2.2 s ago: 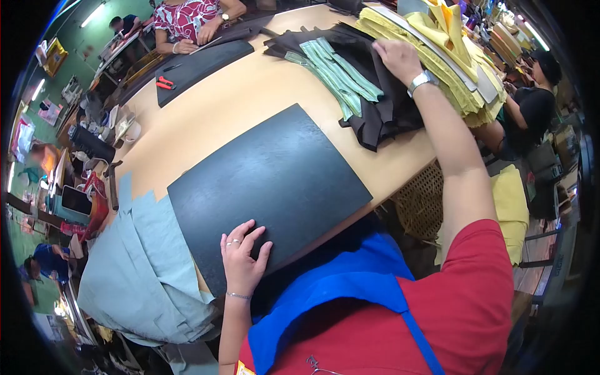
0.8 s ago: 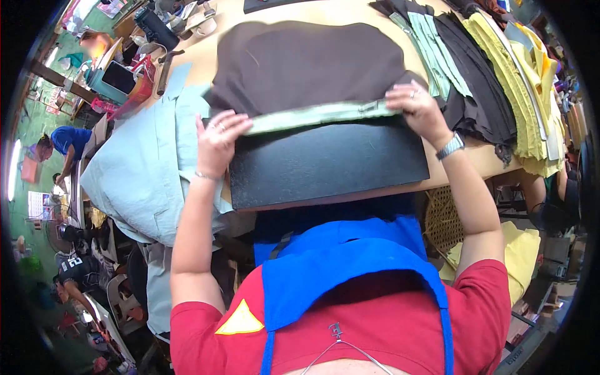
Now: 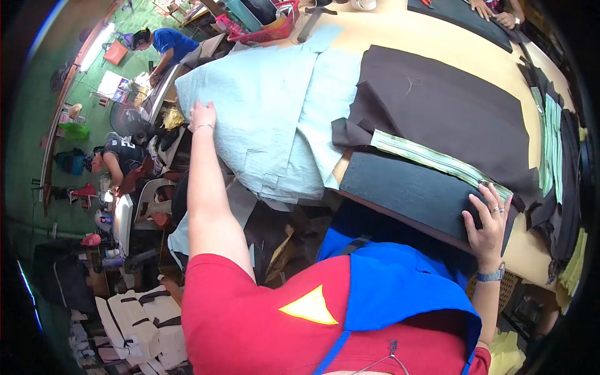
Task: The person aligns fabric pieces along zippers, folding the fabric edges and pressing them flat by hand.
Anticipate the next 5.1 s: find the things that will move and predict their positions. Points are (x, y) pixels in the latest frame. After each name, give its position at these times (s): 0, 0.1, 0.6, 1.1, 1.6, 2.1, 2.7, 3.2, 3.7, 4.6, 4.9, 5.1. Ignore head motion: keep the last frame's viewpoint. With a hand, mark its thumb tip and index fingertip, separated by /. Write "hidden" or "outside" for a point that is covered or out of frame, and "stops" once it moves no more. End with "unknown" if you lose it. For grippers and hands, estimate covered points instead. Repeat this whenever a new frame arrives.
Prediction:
dark brown fabric panel with green zipper: (439, 120) (438, 120) (441, 120) (485, 149) (485, 149) (485, 149) (485, 149) (485, 149) (476, 152) (470, 150) stops
light blue fabric piece: (248, 122) (248, 122) (218, 98) (459, 227) (473, 255) (470, 258) (443, 218) (448, 216) (452, 209) (451, 205) stops
left hand: (211, 101)/(199, 99) (207, 101)/(197, 102) (167, 42)/(167, 38) (406, 179)/(420, 165) (421, 241)/(416, 236) (391, 228)/(398, 223) (405, 179)/(412, 159) (429, 190)/(430, 184) (431, 180)/(431, 172) (433, 174)/(424, 170) stops
right hand: (467, 213)/(472, 197) (469, 212)/(473, 198) (467, 211)/(471, 200) (498, 255)/(518, 203) (459, 253)/(472, 231) (505, 245)/(507, 240) (494, 225)/(493, 213) (451, 205)/(454, 200) (458, 192)/(462, 193) (458, 186)/(463, 190) stops

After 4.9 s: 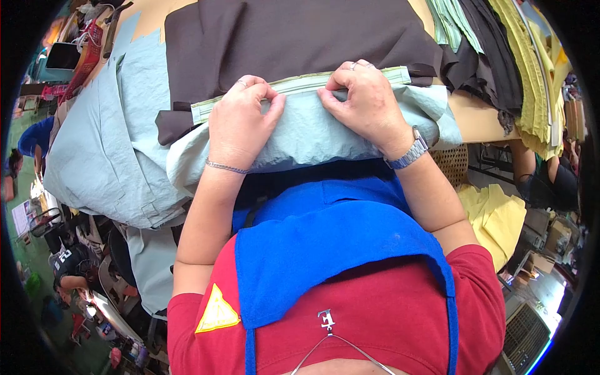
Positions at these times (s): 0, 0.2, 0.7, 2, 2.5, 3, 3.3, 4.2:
light blue fabric piece: (305, 131) (304, 130) (303, 130) (330, 127) (333, 126) (343, 123) stops
left hand: (281, 97)/(269, 100) (280, 96)/(271, 101) (281, 96)/(270, 101) (336, 148)/(319, 93) (340, 147)/(321, 92) (359, 150)/(339, 91) (363, 153)/(346, 90) (364, 152)/(347, 89)
right hand: (323, 92)/(335, 92) (323, 91)/(336, 92) (322, 91)/(335, 92) (353, 90)/(360, 88) (352, 89)/(360, 87) (379, 100)/(385, 99) (381, 85)/(385, 84) (375, 84)/(380, 83)

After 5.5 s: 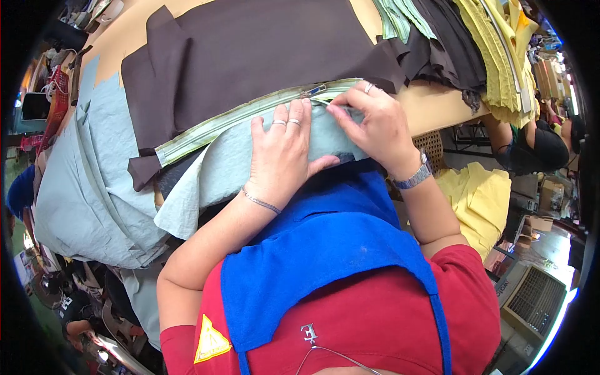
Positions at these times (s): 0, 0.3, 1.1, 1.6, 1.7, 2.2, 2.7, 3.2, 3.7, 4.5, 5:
dark brown fabric panel with green zipper: (255, 61) (253, 62) (252, 59) (253, 59) (253, 60) (253, 60) (260, 61) (260, 60) (262, 49) (252, 51) (255, 53)
light blue fabric piece: (305, 141) (305, 138) (308, 135) (307, 134) (307, 134) (305, 135) (304, 137) (304, 137) (285, 139) (292, 134) (292, 136)
left hand: (332, 160)/(303, 102) (333, 160)/(304, 101) (340, 160)/(313, 97) (340, 156)/(312, 97) (341, 154)/(316, 96) (345, 149)/(321, 92) (342, 151)/(320, 91) (345, 150)/(321, 93) (332, 149)/(323, 92) (345, 151)/(321, 92) (344, 150)/(321, 92)
right hand: (335, 107)/(341, 104) (337, 95)/(344, 90) (331, 83)/(343, 82) (339, 87)/(345, 88) (339, 86)/(346, 87) (340, 93)/(344, 97) (354, 101)/(348, 100) (345, 103)/(339, 104) (332, 120)/(339, 117) (351, 87)/(355, 84) (350, 88)/(355, 85)

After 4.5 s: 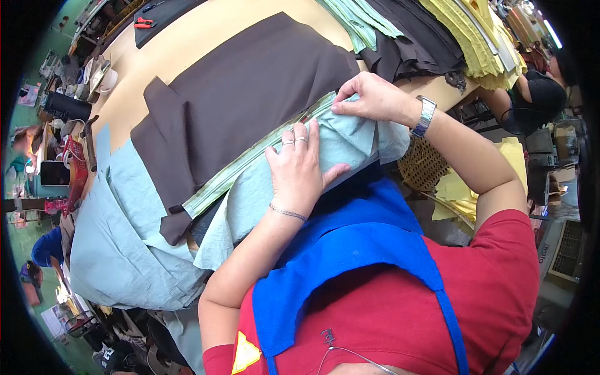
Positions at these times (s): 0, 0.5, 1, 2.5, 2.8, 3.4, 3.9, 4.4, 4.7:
dark brown fabric panel with green zipper: (242, 101) (245, 102) (245, 103) (226, 120) (224, 121) stops
light blue fabric piece: (295, 164) (296, 166) (303, 169) (271, 189) (264, 192) (265, 193) (260, 196) (259, 197) (256, 199)
left hand: (346, 168)/(310, 121) (344, 167)/(311, 122) (327, 125)/(312, 114) (239, 188)/(226, 175) (229, 187)/(224, 186) (228, 189)/(223, 188) (227, 186)/(223, 189) (215, 224)/(207, 210) (168, 270)/(171, 256)
right hand: (334, 110)/(339, 104) (335, 110)/(339, 105) (331, 109)/(338, 102) (281, 180)/(269, 160) (269, 187)/(255, 165) (270, 188)/(253, 166) (270, 187)/(252, 165) (257, 208)/(236, 181) (256, 207)/(235, 181)

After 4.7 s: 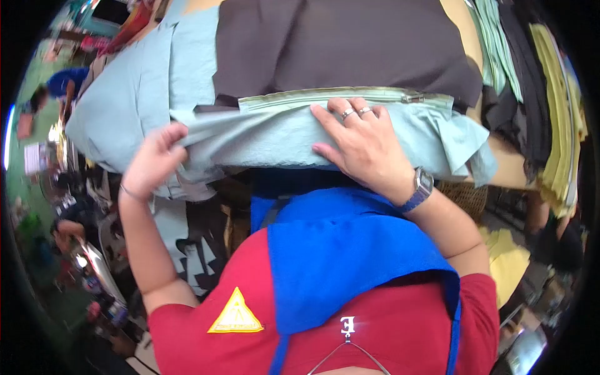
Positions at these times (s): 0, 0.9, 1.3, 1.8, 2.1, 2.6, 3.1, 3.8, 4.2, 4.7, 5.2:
dark brown fabric panel with green zipper: (345, 49) (331, 45) (328, 46) (327, 50) (325, 50) (330, 49) (335, 53) (335, 55) (345, 50) (365, 46) (365, 42)
light blue fabric piece: (323, 139) (327, 133) (327, 133) (326, 133) (323, 133) (324, 133) (322, 135) (324, 136) (341, 135) (355, 137) (345, 132)
left hand: (179, 155)/(192, 142) (262, 112)/(254, 112) (260, 112)/(252, 111) (261, 112)/(255, 110) (261, 112)/(255, 111) (259, 111)/(252, 109) (246, 117)/(240, 113) (244, 112)/(233, 110) (246, 113)/(232, 110) (244, 116)/(245, 89) (246, 110)/(242, 100)
right hand: (320, 146)/(319, 108) (319, 148)/(315, 107) (318, 147)/(314, 107) (313, 145)/(307, 106) (306, 145)/(306, 108) (289, 149)/(282, 109) (289, 151)/(283, 109) (286, 147)/(270, 106) (273, 152)/(264, 111) (406, 149)/(432, 111) (394, 99)/(402, 85)

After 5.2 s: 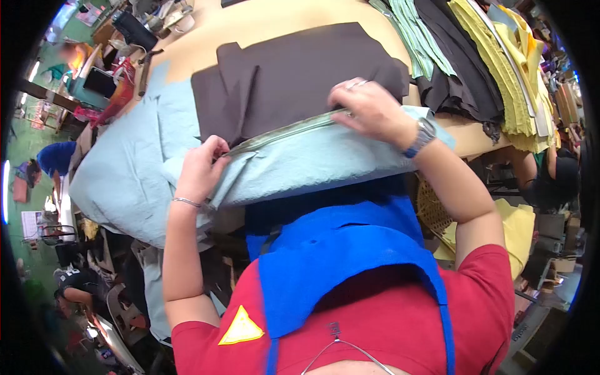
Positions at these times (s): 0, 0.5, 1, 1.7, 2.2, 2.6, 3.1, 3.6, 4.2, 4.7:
dark brown fabric panel with green zipper: (300, 82) (324, 70) (346, 100) (335, 114) (312, 100) (296, 92) stops
light blue fabric piece: (309, 159) (276, 153) (301, 132) (204, 175) outside (301, 89) stops
light blue fabric piece: (120, 178) (120, 178) (120, 178) (120, 178) (120, 178) (120, 178) (141, 186) (90, 209) (171, 194) (316, 184)
left hand: (227, 158)/(222, 150) (225, 53)/(222, 36) (294, 50)/(236, 10) (225, 89)/(235, 69) (163, 50)/(177, 37) (206, 160)/(199, 149) (95, 202)/(93, 204) (38, 195)/(38, 192) unknown
right hand: (335, 118)/(338, 105) (296, 103)/(293, 104) (272, 21)/(257, 10) (396, 37)/(384, 23) (383, 2)/outside (385, 130)/(373, 115) (362, 145)/(353, 136) (359, 146)/(354, 140) (367, 123)/(366, 109) (345, 177)/(323, 150)

